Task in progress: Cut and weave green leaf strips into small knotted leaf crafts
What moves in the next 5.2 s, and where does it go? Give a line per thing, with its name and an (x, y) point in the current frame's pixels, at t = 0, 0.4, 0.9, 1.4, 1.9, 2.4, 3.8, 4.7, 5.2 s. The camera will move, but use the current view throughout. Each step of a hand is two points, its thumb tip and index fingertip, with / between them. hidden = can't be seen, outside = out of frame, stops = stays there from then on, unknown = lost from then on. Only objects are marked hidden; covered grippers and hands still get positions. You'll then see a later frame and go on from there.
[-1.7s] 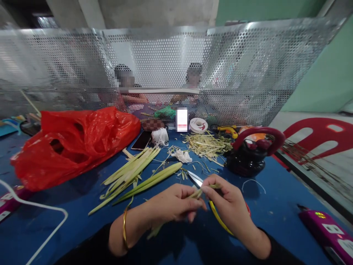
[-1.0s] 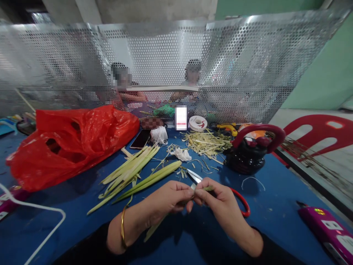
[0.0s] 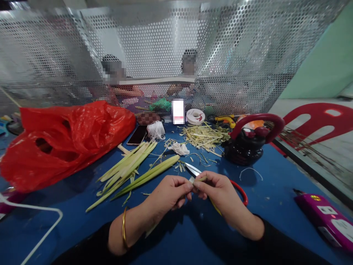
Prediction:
bunch of folded green leaf strips: (176, 197) (178, 196) (175, 192) (171, 195) (169, 198) (173, 200) (173, 197) (177, 199) (176, 200)
short white tying string: (250, 169) (250, 169) (250, 169) (242, 173) (238, 177) (203, 179) (207, 167) (198, 182) (197, 180)
left hand: (196, 184)/(194, 195) (195, 186)/(194, 196) (187, 171)/(187, 175) (181, 167)/(181, 171) (183, 170)/(183, 174) (194, 178)/(194, 184) (190, 172)/(191, 177) (197, 180)/(195, 186) (194, 179)/(194, 183)
right hand: (192, 182)/(196, 187) (193, 183)/(195, 187) (188, 190)/(182, 181) (246, 171)/(239, 171) (243, 172)/(242, 179) (205, 175)/(208, 180) (216, 167)/(216, 167) (205, 176)/(203, 176) (207, 175)/(209, 177)

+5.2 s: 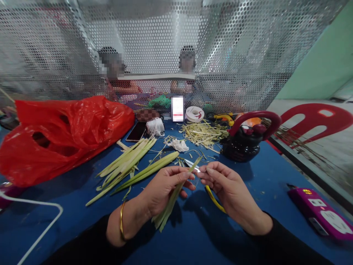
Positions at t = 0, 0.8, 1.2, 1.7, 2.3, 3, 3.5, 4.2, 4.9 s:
bunch of folded green leaf strips: (176, 193) (181, 196) (178, 194) (181, 200) (181, 205) (179, 201) (179, 199) (177, 193) (179, 200)
short white tying string: (197, 172) (198, 186) (201, 178) (202, 187) (202, 189) (203, 182) (199, 185) (201, 180) (201, 188)
left hand: (194, 173)/(194, 177) (199, 189)/(196, 194) (196, 181)/(192, 187) (200, 192)/(200, 196) (202, 192)/(201, 199) (202, 187)/(197, 192) (198, 182)/(194, 188) (195, 173)/(193, 178) (201, 183)/(202, 189)
right hand: (206, 169)/(208, 171) (202, 178)/(202, 180) (207, 170)/(211, 174) (205, 173)/(208, 178) (202, 180)/(204, 181) (207, 173)/(205, 171) (200, 181)/(201, 189) (205, 170)/(205, 176) (201, 176)/(203, 182)

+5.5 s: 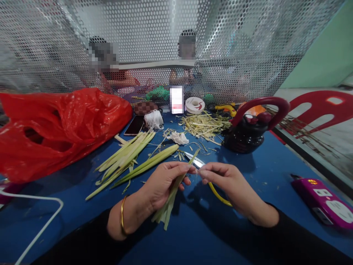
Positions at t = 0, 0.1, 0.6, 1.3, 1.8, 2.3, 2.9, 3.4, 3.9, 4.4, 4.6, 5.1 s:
bunch of folded green leaf strips: (175, 189) (175, 189) (176, 188) (176, 190) (177, 192) (177, 191) (177, 188) (180, 200) (178, 187) (179, 194) (179, 197) (174, 191)
short white tying string: (197, 176) (196, 177) (197, 177) (198, 179) (197, 176) (201, 175) (202, 172) (203, 179) (200, 171) (198, 185) (205, 185) (192, 183)
left hand: (192, 166)/(194, 170) (193, 166)/(195, 171) (192, 166)/(194, 171) (194, 167)/(196, 172) (198, 173)/(200, 175) (196, 170)/(199, 176) (191, 165)/(192, 171) (199, 180)/(197, 186) (188, 161)/(189, 168) (194, 171)/(195, 183) (198, 174)/(198, 184) (190, 164)/(193, 172)
right hand: (200, 171)/(200, 176) (196, 177)/(195, 178) (198, 176)/(199, 185) (197, 176)/(201, 184) (199, 175)/(201, 183) (207, 166)/(208, 171) (205, 165)/(208, 173) (214, 157)/(213, 165) (210, 160)/(215, 171) (202, 170)/(207, 181) (208, 162)/(216, 174) (226, 148)/(229, 156)

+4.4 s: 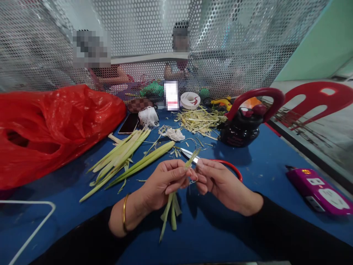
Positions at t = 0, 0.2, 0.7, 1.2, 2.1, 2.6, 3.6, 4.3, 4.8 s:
bunch of folded green leaf strips: (174, 191) (174, 194) (168, 188) (169, 186) (175, 185) (168, 187) (171, 193) (173, 193) (174, 194)
short white tying string: (193, 181) (200, 181) (186, 179) (186, 176) (189, 171) (207, 152) (195, 167) (193, 175) (196, 173)
thin wire strand: hidden hidden (210, 146) (236, 157) stops
left hand: (189, 168)/(189, 179) (193, 171)/(193, 180) (184, 160)/(188, 169) (182, 158)/(186, 167) (183, 160)/(187, 168) (184, 161)/(185, 169) (194, 171)/(193, 177) stops
right hand: (196, 166)/(202, 177) (202, 158)/(211, 170) (221, 143)/(224, 151) (257, 140)/(265, 150) (188, 173)/(189, 186) (227, 139)/(222, 151) (197, 167)/(199, 173) (196, 174)/(194, 179) (200, 171)/(200, 175)

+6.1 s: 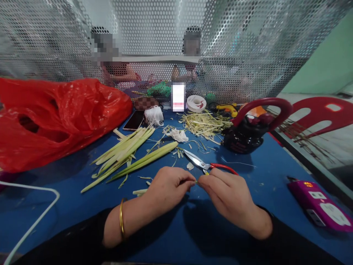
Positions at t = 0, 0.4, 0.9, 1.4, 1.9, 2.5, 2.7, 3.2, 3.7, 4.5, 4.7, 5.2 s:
bunch of folded green leaf strips: (176, 187) (184, 185) (179, 177) (180, 179) (179, 182) (178, 173) (180, 175) (180, 178) (186, 183) (179, 178) (179, 180) (184, 186)
short white tying string: (197, 182) (201, 180) (195, 175) (194, 178) (199, 180) (194, 175) (195, 176) (194, 176) (203, 180) (194, 175) (194, 177) (202, 182)
left hand: (194, 184)/(200, 188) (200, 182)/(200, 188) (192, 174)/(196, 175) (192, 175)/(197, 178) (194, 184)/(198, 187) (190, 170)/(194, 172) (191, 173)/(195, 172) (191, 175)/(195, 177) (199, 185)/(202, 190) (190, 175)/(195, 177) (189, 177)/(195, 180) (197, 189)/(200, 194)
right hand: (204, 182)/(199, 187) (198, 175)/(205, 183) (201, 184)/(195, 187) (200, 185)/(194, 189) (207, 178)/(202, 185) (198, 184)/(197, 194) (202, 185)/(194, 188) (201, 191)/(194, 195) (203, 170)/(206, 180) (202, 185)/(198, 192) (203, 186)/(200, 196) (205, 170)/(206, 179)

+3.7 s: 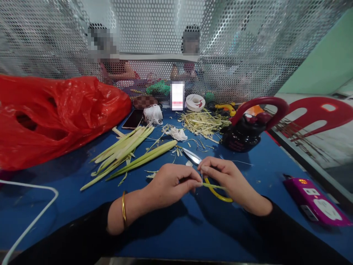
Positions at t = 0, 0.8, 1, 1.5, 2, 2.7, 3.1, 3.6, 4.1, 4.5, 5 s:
bunch of folded green leaf strips: (185, 180) (178, 175) (178, 177) (183, 183) (175, 172) (178, 177) (172, 173) (175, 189) (177, 192) (179, 189) (180, 194)
short white tying string: (202, 177) (193, 172) (193, 175) (201, 179) (192, 170) (192, 177) (198, 168) (192, 167) (191, 168) (185, 160) (190, 168)
left hand: (198, 182)/(200, 187) (189, 172)/(194, 175) (188, 174)/(194, 177) (196, 186)/(199, 191) (190, 166)/(192, 169) (189, 174)/(196, 182) (190, 162)/(188, 165) (190, 167)/(191, 167) (187, 164)/(189, 165) (183, 159)/(187, 159) (191, 165)/(189, 167)
right hand: (202, 167)/(205, 178) (201, 182)/(197, 189) (202, 183)/(199, 192) (203, 168)/(205, 177) (197, 178)/(197, 188) (201, 179)/(198, 188) (222, 160)/(221, 178) (196, 172)/(196, 176) (197, 171)/(197, 176) (190, 190)/(182, 178) (199, 171)/(199, 175)

